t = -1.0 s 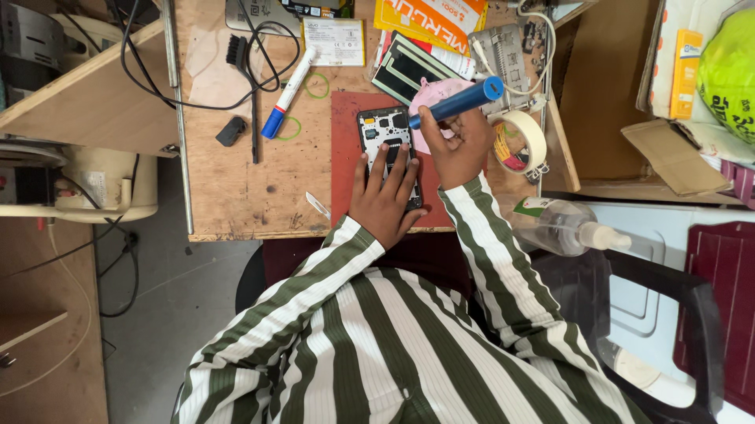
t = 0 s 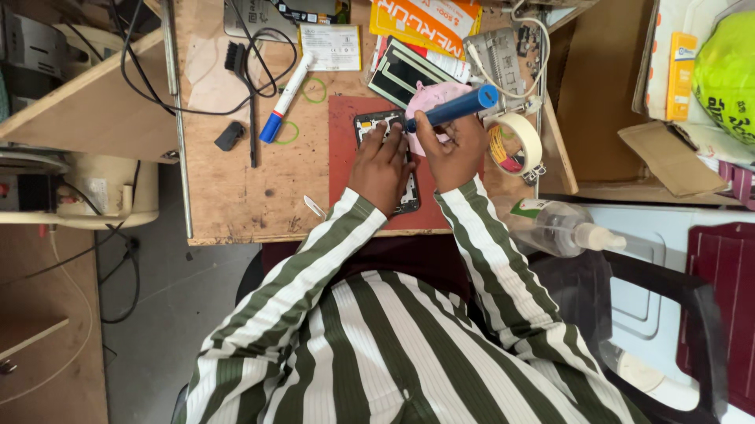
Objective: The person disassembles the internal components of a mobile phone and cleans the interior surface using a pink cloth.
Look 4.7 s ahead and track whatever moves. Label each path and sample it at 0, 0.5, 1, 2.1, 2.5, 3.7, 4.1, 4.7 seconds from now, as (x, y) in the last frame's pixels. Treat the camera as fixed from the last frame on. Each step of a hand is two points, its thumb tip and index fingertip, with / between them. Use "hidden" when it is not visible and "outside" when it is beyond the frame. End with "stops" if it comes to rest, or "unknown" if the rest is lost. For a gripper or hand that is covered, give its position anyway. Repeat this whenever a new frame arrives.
blue electric screwdriver: (452, 110) (448, 111) (509, 128) (475, 131) (475, 130) (457, 128) (451, 113) (452, 118)
left hand: (411, 164)/(403, 137) (411, 165)/(405, 136) (419, 186)/(403, 145) stops
right hand: (417, 115)/(427, 107) (418, 118)/(427, 108) (474, 122)/(483, 119) (445, 128)/(453, 126) (444, 128)/(453, 124) (426, 127)/(439, 124) stops

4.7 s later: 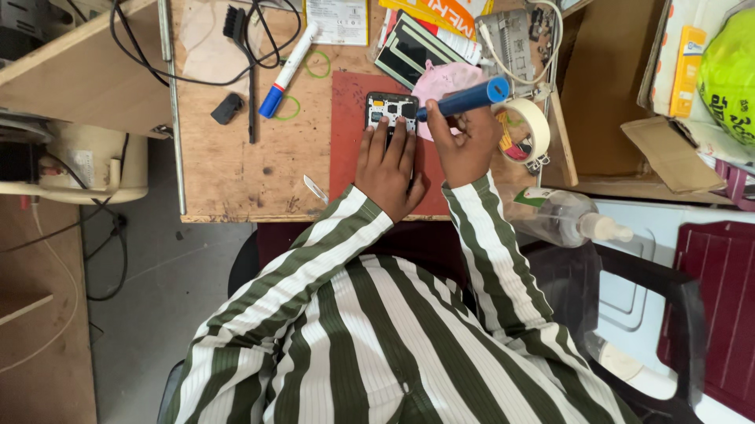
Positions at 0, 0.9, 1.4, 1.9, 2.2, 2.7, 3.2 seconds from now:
blue electric screwdriver: (462, 101) (529, 120) (521, 114) (483, 118) (487, 123) (515, 127) (545, 188)
left hand: (419, 176)/(410, 132) (408, 121)/(413, 110) (366, 117)/(357, 115) (293, 97)/(297, 88) (297, 118)/(299, 115) (324, 128)/(326, 127) (385, 162)/(387, 168)
right hand: (434, 104)/(448, 104) (492, 110)/(497, 111) (484, 115)/(493, 116) (458, 128)/(469, 128) (462, 130)/(473, 141) (480, 131)/(488, 131) (481, 179)/(496, 161)

